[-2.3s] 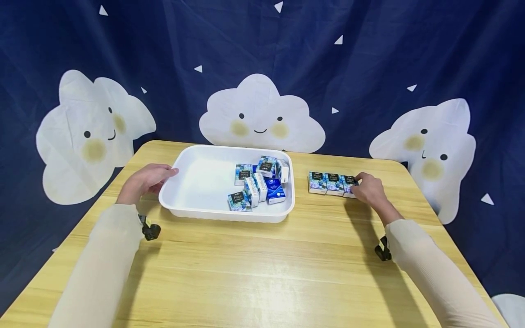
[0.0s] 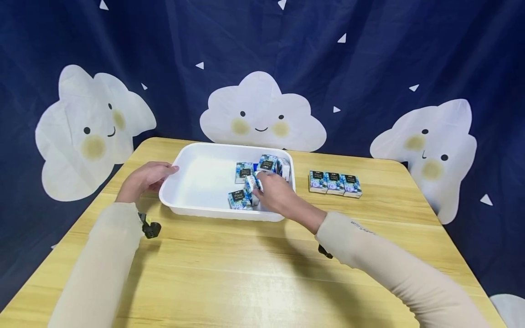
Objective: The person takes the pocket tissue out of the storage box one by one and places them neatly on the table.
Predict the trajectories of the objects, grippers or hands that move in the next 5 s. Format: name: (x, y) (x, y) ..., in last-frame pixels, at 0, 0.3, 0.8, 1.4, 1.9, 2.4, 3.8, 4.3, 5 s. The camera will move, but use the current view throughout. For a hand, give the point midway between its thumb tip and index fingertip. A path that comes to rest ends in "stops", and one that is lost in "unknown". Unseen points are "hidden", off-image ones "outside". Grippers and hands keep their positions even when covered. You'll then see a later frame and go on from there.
blue floral tissue pack: (250, 190) (250, 190) (251, 187) (250, 187) (251, 186) (255, 186) (309, 158) (346, 157) (374, 175)
right hand: (254, 186) (249, 187) (248, 191) (251, 186) (254, 193) (267, 189) (318, 154) (354, 154) (381, 174)

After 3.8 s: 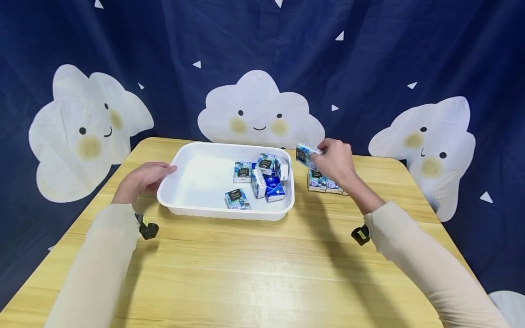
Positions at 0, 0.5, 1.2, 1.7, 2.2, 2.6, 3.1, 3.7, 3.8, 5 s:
blue floral tissue pack: (308, 157) (345, 155) (372, 173) (367, 180) (365, 186) stops
right hand: (316, 153) (353, 152) (380, 172) (374, 183) (368, 188) (375, 184) (377, 185) (372, 183) stops

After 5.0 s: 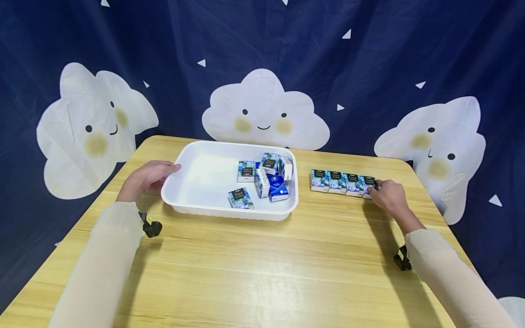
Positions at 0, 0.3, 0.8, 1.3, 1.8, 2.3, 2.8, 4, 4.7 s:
right hand: (375, 184) (373, 184) (373, 182) (347, 169) (298, 169) (259, 188) (238, 192) (236, 200) (238, 200)

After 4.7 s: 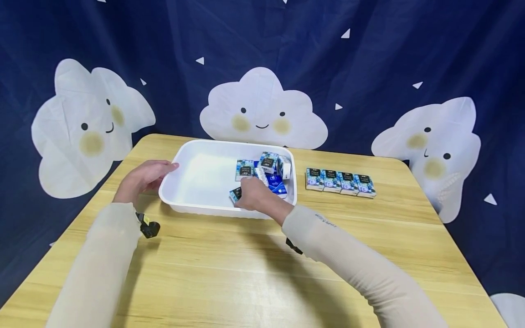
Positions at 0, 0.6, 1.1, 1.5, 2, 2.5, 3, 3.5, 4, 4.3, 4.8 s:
blue floral tissue pack: (239, 195) (240, 189) (253, 172) (273, 164) (294, 164) (319, 163) (344, 171) (369, 175) (382, 179) (382, 184) (381, 187)
right hand: (237, 200) (237, 193) (251, 174) (270, 166) (294, 160) (319, 161) (344, 170) (370, 179) (383, 183) (386, 188) (386, 189)

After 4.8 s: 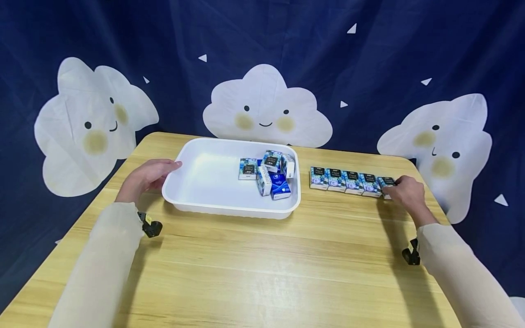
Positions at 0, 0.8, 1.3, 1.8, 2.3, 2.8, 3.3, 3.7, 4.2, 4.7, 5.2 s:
right hand: (392, 189) (396, 187) (396, 187) (396, 188) (396, 182) (372, 165) (335, 158) (311, 155) (281, 157) (263, 173) (260, 185)

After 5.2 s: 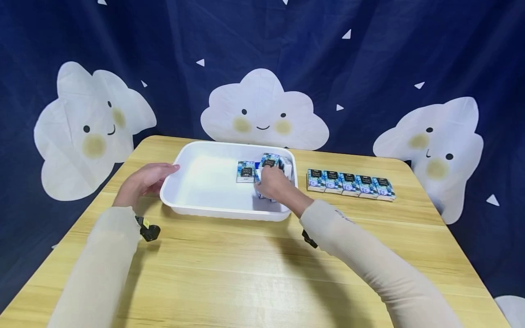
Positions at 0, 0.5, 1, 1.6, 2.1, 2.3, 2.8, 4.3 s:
blue floral tissue pack: (259, 183) (260, 184) (266, 173) (296, 161) (307, 176) (308, 181) (308, 193) (307, 205)
right hand: (258, 187) (262, 187) (273, 176) (301, 155) (311, 169) (312, 177) (310, 193) (308, 205)

